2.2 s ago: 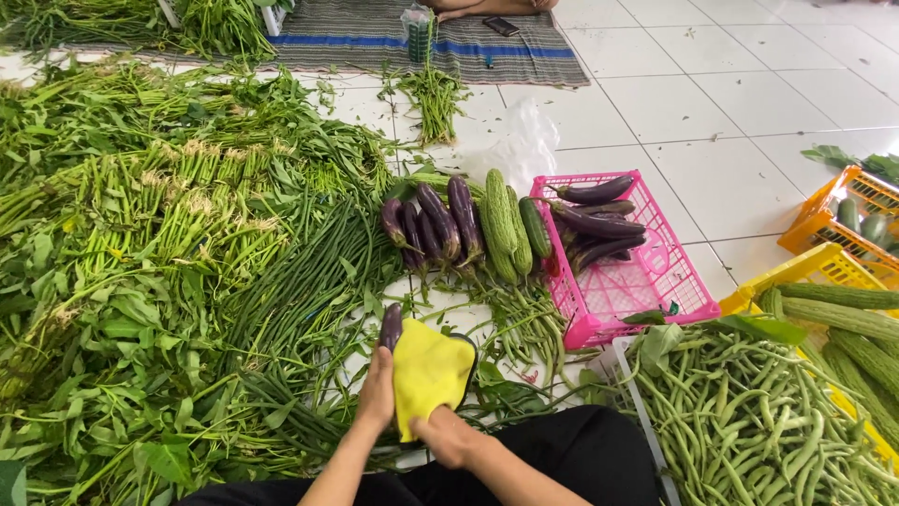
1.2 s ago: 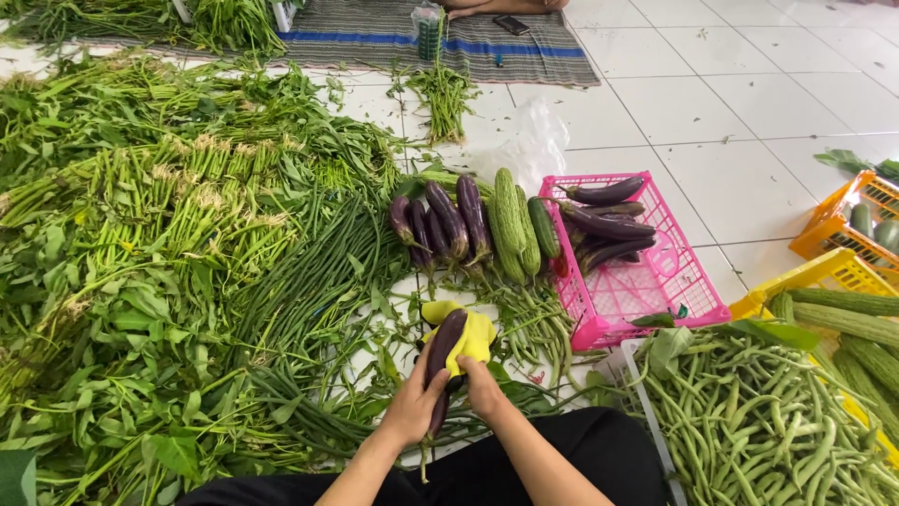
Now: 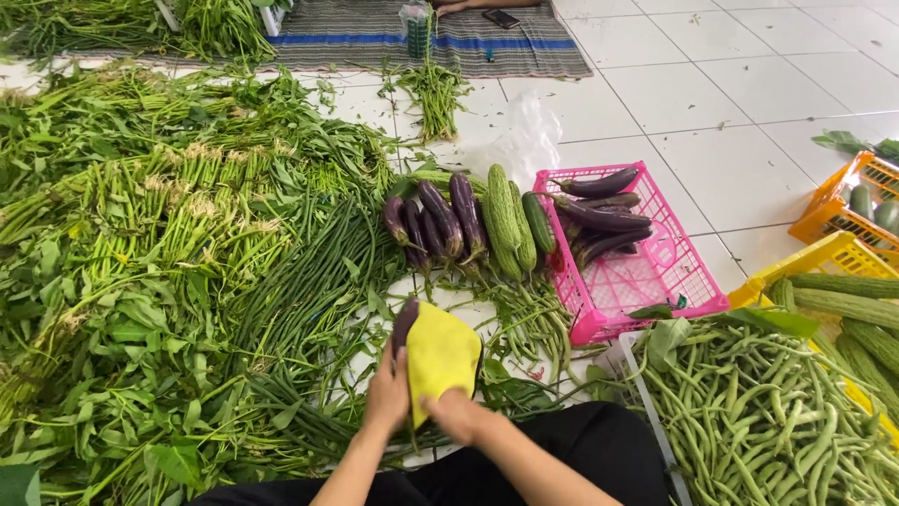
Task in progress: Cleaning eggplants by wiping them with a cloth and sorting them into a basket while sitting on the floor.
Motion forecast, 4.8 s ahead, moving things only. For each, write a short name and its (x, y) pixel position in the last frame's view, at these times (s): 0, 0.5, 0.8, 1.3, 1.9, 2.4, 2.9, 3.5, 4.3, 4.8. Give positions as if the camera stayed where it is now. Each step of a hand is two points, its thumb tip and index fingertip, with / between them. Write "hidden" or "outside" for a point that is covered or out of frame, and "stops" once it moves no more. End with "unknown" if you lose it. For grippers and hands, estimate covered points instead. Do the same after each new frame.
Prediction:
long purple eggplant: (402, 344) (424, 389) (447, 394) (421, 360) (424, 372) (395, 346) (417, 372) (403, 356) (406, 394) (402, 355)
yellow cloth with grey backing: (441, 357) (455, 339) (458, 335) (455, 332) (451, 329) (428, 380) (449, 349) (446, 384) (435, 376) (435, 378)
left hand: (404, 348)/(399, 325) (418, 358)/(437, 348) (437, 380)/(449, 373) (415, 348)/(419, 338) (418, 360)/(421, 354) (388, 354)/(395, 344) (411, 360)/(409, 352) (400, 360)/(402, 353) (402, 387)/(399, 376) (403, 365)/(399, 338)
right hand: (428, 400)/(436, 419) (433, 374)/(435, 379) (470, 334)/(460, 333) (467, 330)/(457, 322) (457, 352)/(456, 348) (419, 422)/(421, 434) (447, 387)/(455, 393) (436, 441)/(441, 439) (408, 385)/(425, 377) (419, 399)/(420, 392)

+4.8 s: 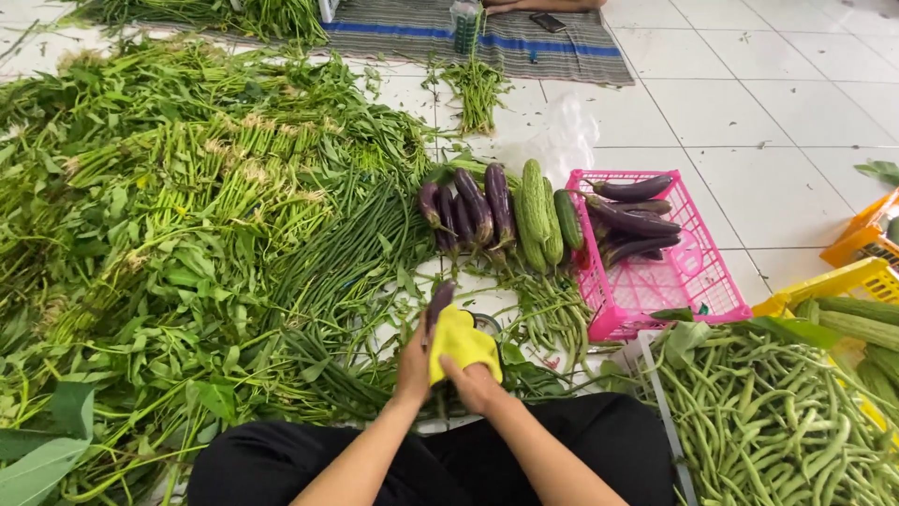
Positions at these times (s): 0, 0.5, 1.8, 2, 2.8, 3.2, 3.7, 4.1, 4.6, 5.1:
long purple eggplant: (434, 320) (429, 317) (438, 317) (461, 323) (451, 327) (419, 308) (419, 304) (408, 294) (414, 290) (466, 312)
yellow cloth with grey backing: (462, 346) (462, 336) (466, 343) (478, 323) (473, 325) (458, 341) (528, 384) (540, 361) (557, 346) (557, 346)
left hand: (435, 328)/(432, 306) (437, 322)/(419, 305) (440, 324)/(428, 303) (460, 338)/(451, 311) (448, 342)/(437, 314) (420, 317)/(410, 311) (406, 303)/(430, 339) (404, 302)/(419, 322) (426, 319)/(412, 303) (471, 372)/(456, 326)
right hand: (447, 361)/(446, 358) (457, 372)/(456, 356) (452, 368)/(452, 366) (481, 331)/(475, 317) (470, 336)/(471, 336) (471, 370)/(457, 346) (542, 326)/(535, 326) (560, 333)/(562, 320) (597, 311)/(616, 308) (457, 353)/(466, 319)

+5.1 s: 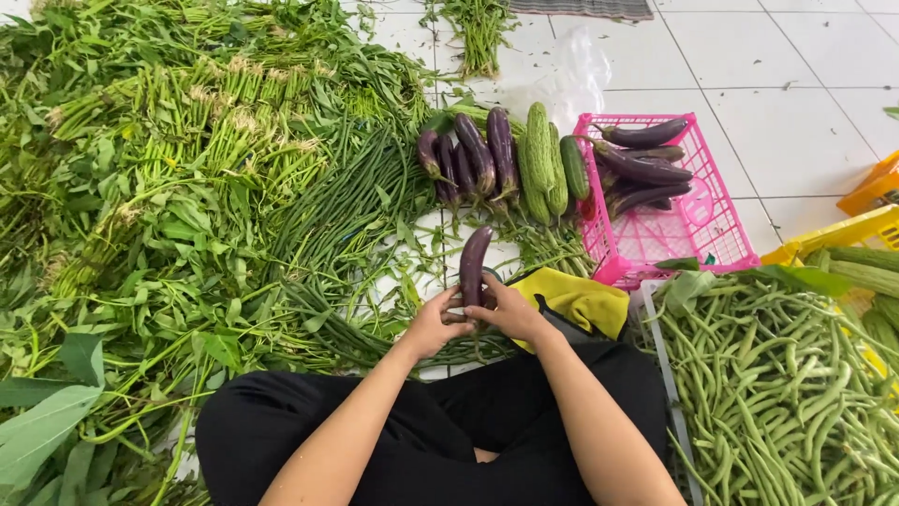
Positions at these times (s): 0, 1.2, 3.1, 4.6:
long purple eggplant: (472, 270) (448, 141) (450, 158) (450, 158)
left hand: (476, 329)/(462, 285) (451, 159)/(435, 143) outside (260, 258)/(245, 244)
right hand: (463, 310)/(472, 277) (493, 288)/(494, 297) (496, 293)/(496, 295) (493, 330)/(498, 295)

